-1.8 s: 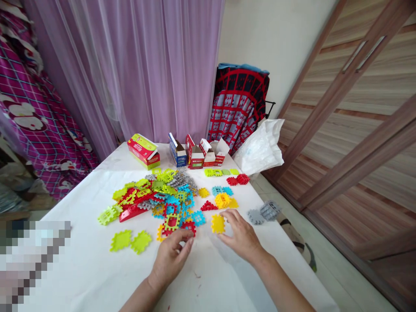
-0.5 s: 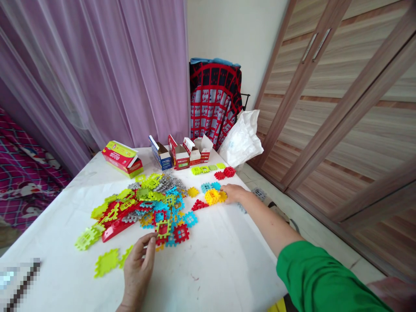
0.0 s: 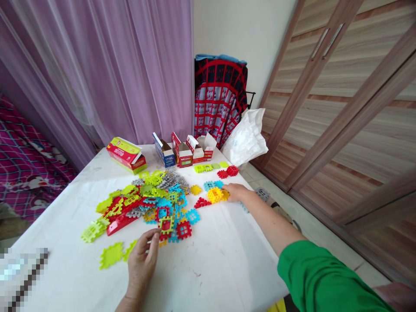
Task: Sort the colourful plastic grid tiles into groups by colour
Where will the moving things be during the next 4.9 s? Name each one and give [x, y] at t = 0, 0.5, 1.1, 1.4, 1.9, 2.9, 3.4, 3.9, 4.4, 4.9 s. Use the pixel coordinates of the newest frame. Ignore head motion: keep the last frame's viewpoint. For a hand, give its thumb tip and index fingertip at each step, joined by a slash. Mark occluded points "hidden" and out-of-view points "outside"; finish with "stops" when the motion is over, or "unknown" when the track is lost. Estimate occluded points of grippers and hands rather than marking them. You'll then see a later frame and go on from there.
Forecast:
red window tile: [184, 230] [184, 230] [184, 230] [184, 230] [184, 230] [184, 230] [184, 230] [184, 230] [171, 218] [170, 217]
solid red tile: [165, 227] [165, 227] [165, 227] [165, 227] [165, 227] [165, 227] [152, 240] hidden hidden hidden
lime frame tile: [166, 224] [166, 224] [166, 224] [166, 224] [166, 224] [166, 224] [153, 241] [150, 210] stops
yellow frame tile: [130, 262] [130, 262] [130, 262] [130, 262] [130, 262] [130, 262] [130, 262] [144, 275] [149, 240] [151, 223]
left hand: [157, 236]/[158, 232] [136, 236]/[139, 232] [123, 244]/[126, 239] [142, 258]/[120, 238] [151, 210]/[140, 194] [152, 205]/[153, 203] [158, 256]/[163, 229] [166, 272]/[162, 228] [164, 218]/[161, 206] [151, 222]/[156, 215]
right hand: [229, 201]/[221, 191] [231, 196]/[225, 186] [204, 225]/[197, 225] [204, 225]/[199, 225] [203, 225]/[198, 225] [204, 225]/[197, 225] [204, 224]/[198, 224] [203, 225]/[198, 225] [176, 224]/[175, 215] [191, 213]/[190, 206]

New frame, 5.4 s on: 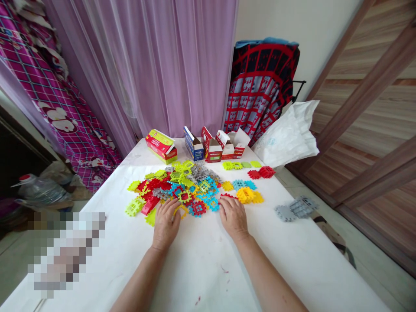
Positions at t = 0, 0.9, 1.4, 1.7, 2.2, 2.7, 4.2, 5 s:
red window tile: [198, 208] [198, 208] [198, 208] [198, 208] [198, 208] [198, 208] [199, 210] [198, 220]
left hand: [178, 211]/[182, 205] [177, 209]/[180, 203] [177, 209]/[180, 203] [177, 209]/[180, 203] [178, 209]/[180, 203] [177, 209]/[180, 203] [177, 209]/[181, 203] [191, 220]/[193, 218]
right hand: [222, 206]/[217, 201] [230, 202]/[220, 198] [228, 201]/[222, 196] [231, 203]/[223, 198] [232, 204]/[228, 200] [227, 203]/[224, 201] [198, 214]/[195, 209] [203, 223]/[198, 209]

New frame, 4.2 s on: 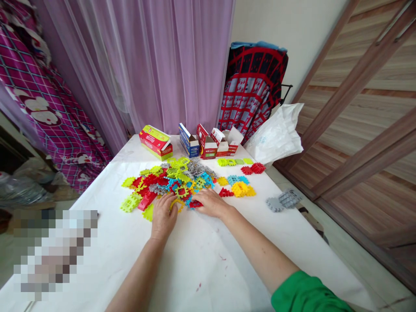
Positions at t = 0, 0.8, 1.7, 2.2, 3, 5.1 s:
red window tile: [196, 204] [195, 213] [194, 214] [197, 204] [194, 211] [258, 166]
left hand: [174, 203]/[178, 198] [189, 213]/[190, 211] [190, 211]/[187, 217] [194, 212]/[190, 210] [193, 210]/[187, 211] unknown
right hand: [195, 208]/[191, 204] [200, 216]/[195, 203] [200, 213]/[198, 208] [202, 211]/[204, 210] [199, 218]/[203, 223] [263, 169]/[257, 161]

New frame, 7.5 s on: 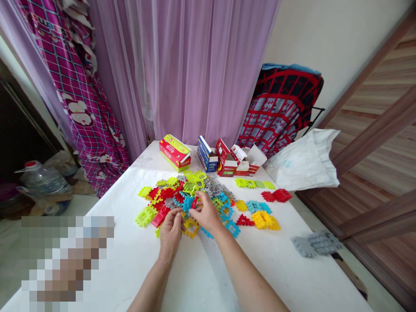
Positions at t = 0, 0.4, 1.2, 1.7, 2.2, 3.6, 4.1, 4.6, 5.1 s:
red frame tile: [194, 204] [200, 216] [201, 222] [205, 234] [210, 244] [286, 190] [284, 192] stops
left hand: [182, 211]/[182, 211] [193, 216]/[192, 220] [195, 219]/[195, 217] [202, 224]/[200, 226] [209, 231]/[206, 234] unknown
right hand: [190, 210]/[193, 194] [200, 226]/[200, 203] [205, 233]/[203, 216] [210, 242]/[204, 226] [212, 250]/[211, 237] [291, 197]/[284, 186] unknown

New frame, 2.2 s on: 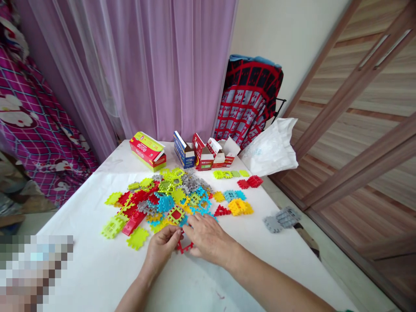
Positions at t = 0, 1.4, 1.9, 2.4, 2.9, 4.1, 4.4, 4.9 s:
red frame tile: [185, 244] [257, 177] [256, 179] stops
solid red tile: [176, 215] [176, 215] [176, 215] [176, 215] [176, 215] [177, 213] [182, 218] [179, 225]
right hand: [190, 248]/[188, 234] [262, 182]/[256, 173] unknown

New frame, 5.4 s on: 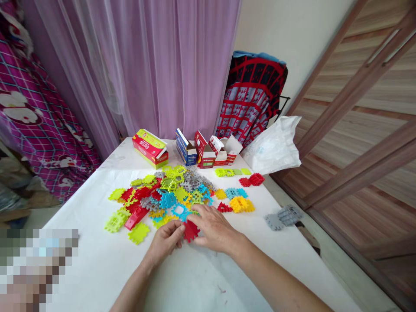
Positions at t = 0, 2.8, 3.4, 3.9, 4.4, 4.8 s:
solid red tile: [190, 231] hidden [256, 179] stops
left hand: [185, 226]/[185, 231] [184, 226]/[185, 228] [177, 219]/[179, 222] [127, 210]/[124, 204] [144, 208]/[136, 199] [167, 215]/[157, 202]
right hand: [195, 238]/[188, 222] [251, 188]/[240, 176] [220, 190]/[212, 183] [167, 185]/[172, 175] [157, 218]/[155, 202] [201, 231]/[198, 216]

